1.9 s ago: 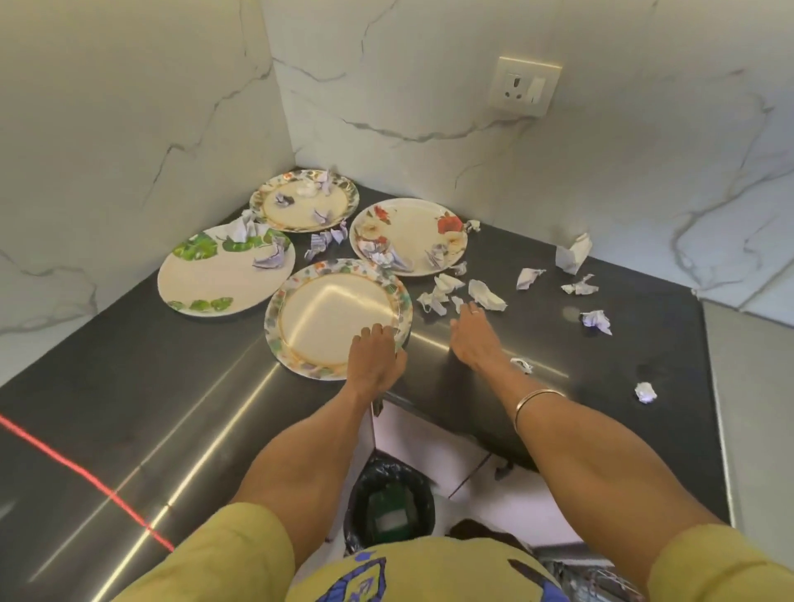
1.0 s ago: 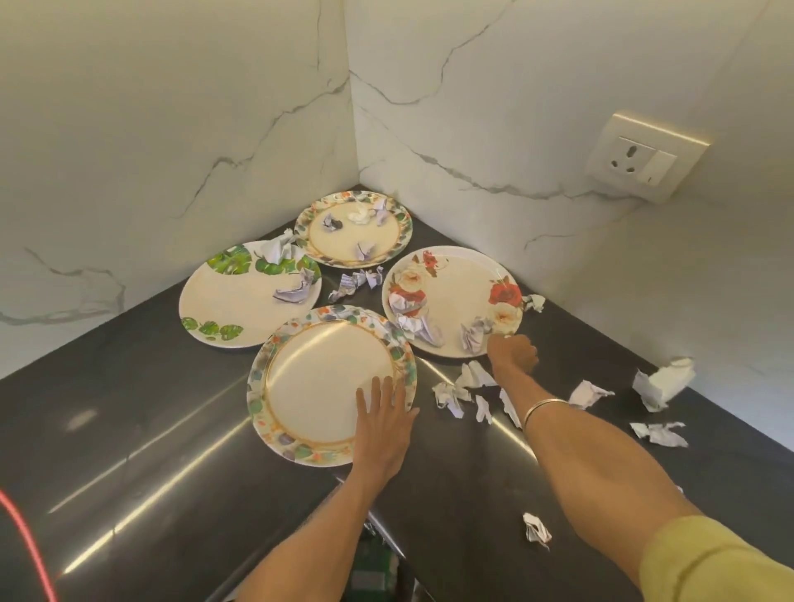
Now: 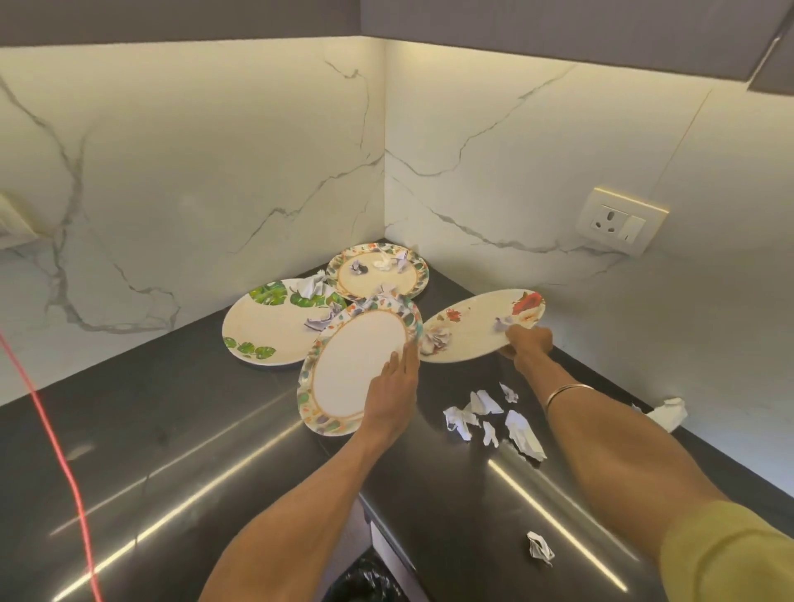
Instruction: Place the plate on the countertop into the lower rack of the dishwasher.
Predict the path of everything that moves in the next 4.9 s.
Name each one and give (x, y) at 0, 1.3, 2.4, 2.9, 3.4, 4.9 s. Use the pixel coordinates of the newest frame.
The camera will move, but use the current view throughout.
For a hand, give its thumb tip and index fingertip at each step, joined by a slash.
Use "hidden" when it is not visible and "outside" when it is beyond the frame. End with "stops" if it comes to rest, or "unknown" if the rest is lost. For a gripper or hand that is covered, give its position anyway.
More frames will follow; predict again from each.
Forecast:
plate with colorful patterned rim: (359, 364) (347, 388) outside hidden hidden hidden
white plate with red flowers: (480, 325) (459, 416) hidden hidden hidden hidden
left hand: (406, 381)/(408, 340) (377, 314)/(389, 319) outside unknown
right hand: (502, 327)/(520, 326) (524, 368)/(548, 358) unknown

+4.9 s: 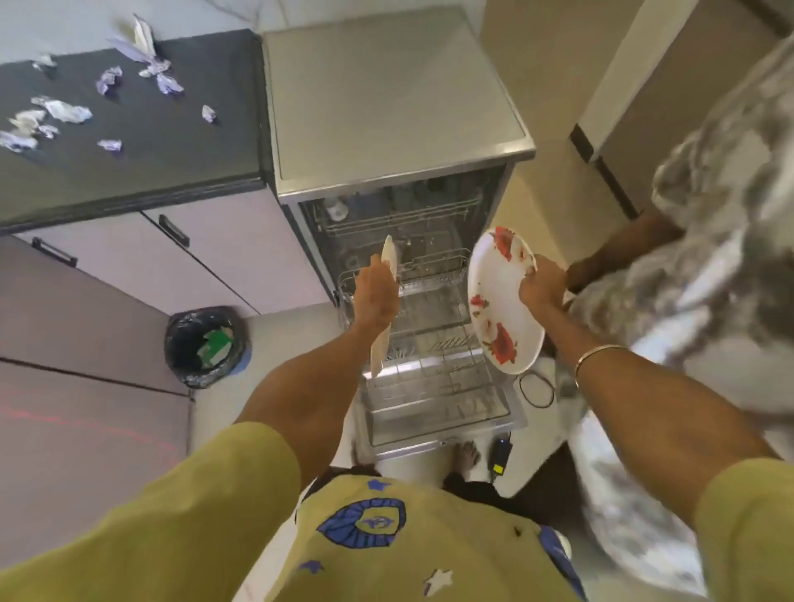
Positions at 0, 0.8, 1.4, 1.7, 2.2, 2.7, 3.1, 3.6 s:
plate with colorful patterned rim: (385, 305) (440, 315) (458, 314) (459, 320) (461, 322) (460, 323) (468, 322) (477, 330)
white plate with red flowers: (505, 300) (508, 305) (498, 316) (492, 319) (479, 322) (479, 324) (486, 319) (502, 339)
left hand: (385, 270)/(383, 268) (438, 299)/(430, 295) (461, 318)/(452, 314) (464, 327)/(460, 326) (477, 330)/(469, 328) (485, 345)/(474, 339) (472, 339)/(463, 335) (440, 319)/(432, 328)
right hand: (532, 266)/(525, 267) (525, 286)/(525, 276) (506, 302)/(507, 295) (494, 303)/(497, 301) (482, 321)/(485, 313) (487, 327)/(498, 315) (502, 310)/(504, 304) (481, 302)/(478, 301)

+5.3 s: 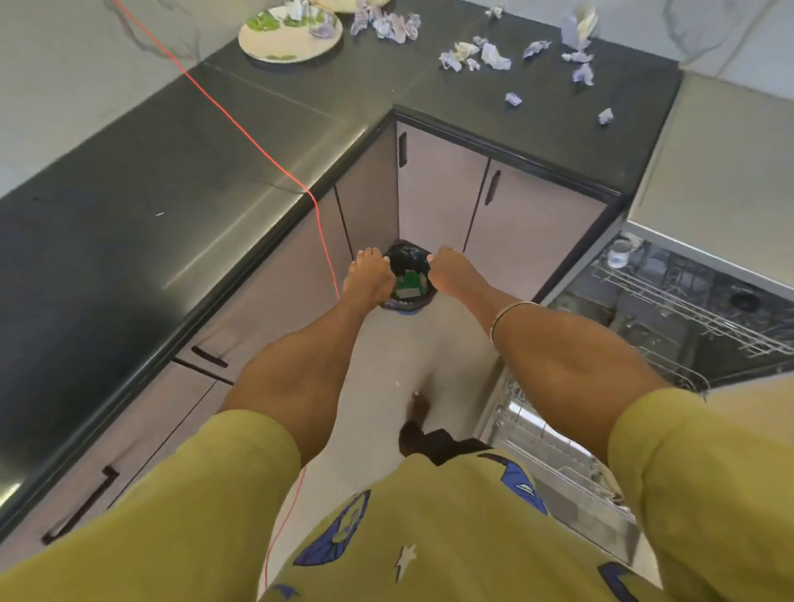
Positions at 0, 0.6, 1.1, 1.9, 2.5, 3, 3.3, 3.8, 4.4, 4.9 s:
white plate with green leaves: (290, 35) (290, 35) (290, 35) (290, 35) (290, 35) (292, 35) (289, 37) outside outside outside
plate with colorful patterned rim: (351, 4) (351, 4) (351, 4) (351, 4) outside (358, 1) (373, 2) outside outside outside
left hand: (378, 259)/(372, 263) (355, 154)/(351, 160) (351, 84)/(347, 80) (341, 38)/(331, 41) (339, 40)/(324, 41) (339, 42)/(330, 42) (330, 68)/(327, 49) outside outside outside
right hand: (433, 265)/(443, 261) (415, 143)/(426, 148) (401, 72)/(405, 79) (398, 6)/(394, 4) outside/(396, 9) outside/(398, 8) outside outside outside outside

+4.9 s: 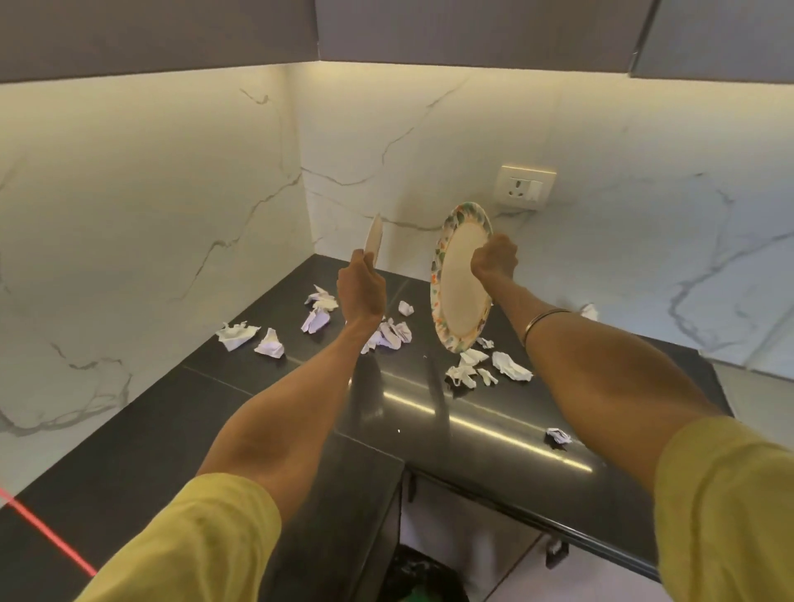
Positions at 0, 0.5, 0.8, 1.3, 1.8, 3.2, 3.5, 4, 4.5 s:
white plate with green leaves: (371, 261) (451, 305) (505, 366) (587, 450) outside outside outside outside outside
plate with colorful patterned rim: (462, 277) (569, 328) (637, 382) (760, 503) outside hidden hidden outside outside
left hand: (366, 253)/(367, 265) (444, 281)/(444, 290) (499, 328)/(496, 337) (592, 393)/(583, 394) outside outside outside outside outside
right hand: (488, 247)/(493, 242) (598, 289)/(602, 281) (674, 342)/(677, 331) outside outside unknown

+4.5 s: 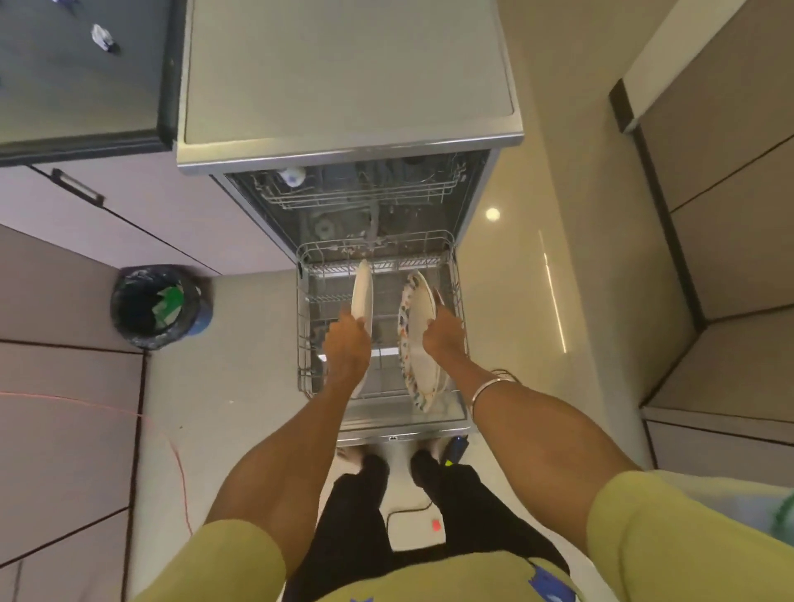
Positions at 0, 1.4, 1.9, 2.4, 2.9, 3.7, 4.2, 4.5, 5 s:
white plate with green leaves: (361, 317) (370, 320) (365, 338) stops
plate with colorful patterned rim: (421, 341) (400, 328) stops
lower wire dishwasher rack: (378, 320) (378, 320) (378, 320) (386, 309) (386, 304) (380, 272) (377, 256) (375, 246) (371, 233)
left hand: (361, 317)/(352, 318) (384, 358)/(377, 352) (366, 399)/(362, 383) (358, 408)/(362, 390) (365, 388)/(369, 379) (362, 338)/(362, 327) (359, 308)/(361, 298) (358, 287)/(360, 279) (357, 263)/(359, 251)
right hand: (433, 324)/(441, 299) (405, 348)/(416, 336) (402, 398)/(403, 394) (391, 405)/(386, 385) (379, 396)/(383, 382) (375, 340)/(381, 331) (373, 316)/(378, 299) (368, 299)/(376, 280) (366, 277)/(374, 256)

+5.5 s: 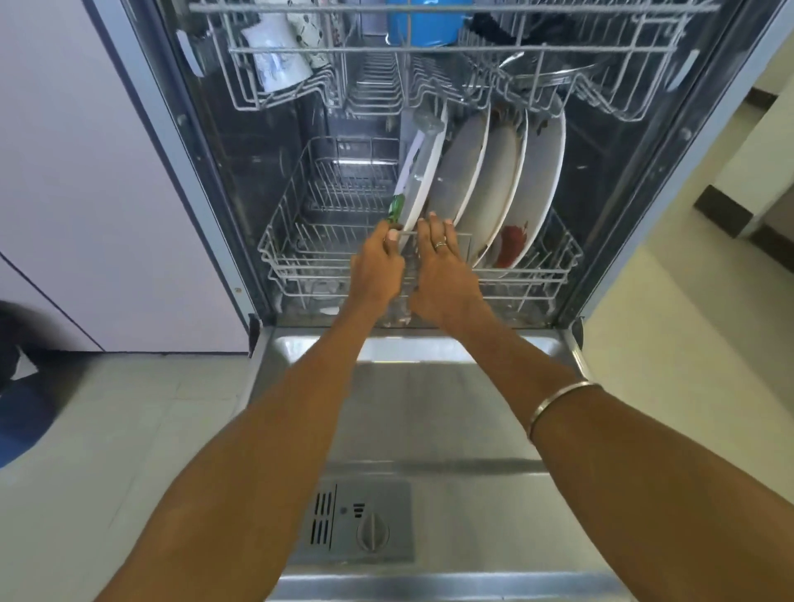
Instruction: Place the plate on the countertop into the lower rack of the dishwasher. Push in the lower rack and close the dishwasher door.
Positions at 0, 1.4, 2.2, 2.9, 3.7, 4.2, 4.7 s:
lower wire dishwasher rack: (418, 230) (425, 251) stops
stainless steel dishwasher door: (434, 534) (434, 534) (434, 534) (434, 534) (437, 553) (432, 552) (458, 547)
left hand: (392, 233)/(402, 234) (373, 371)/(370, 339) outside/(365, 570) outside outside outside unknown
right hand: (416, 290)/(430, 221) (436, 368)/(450, 322) outside/(471, 559) outside outside outside unknown

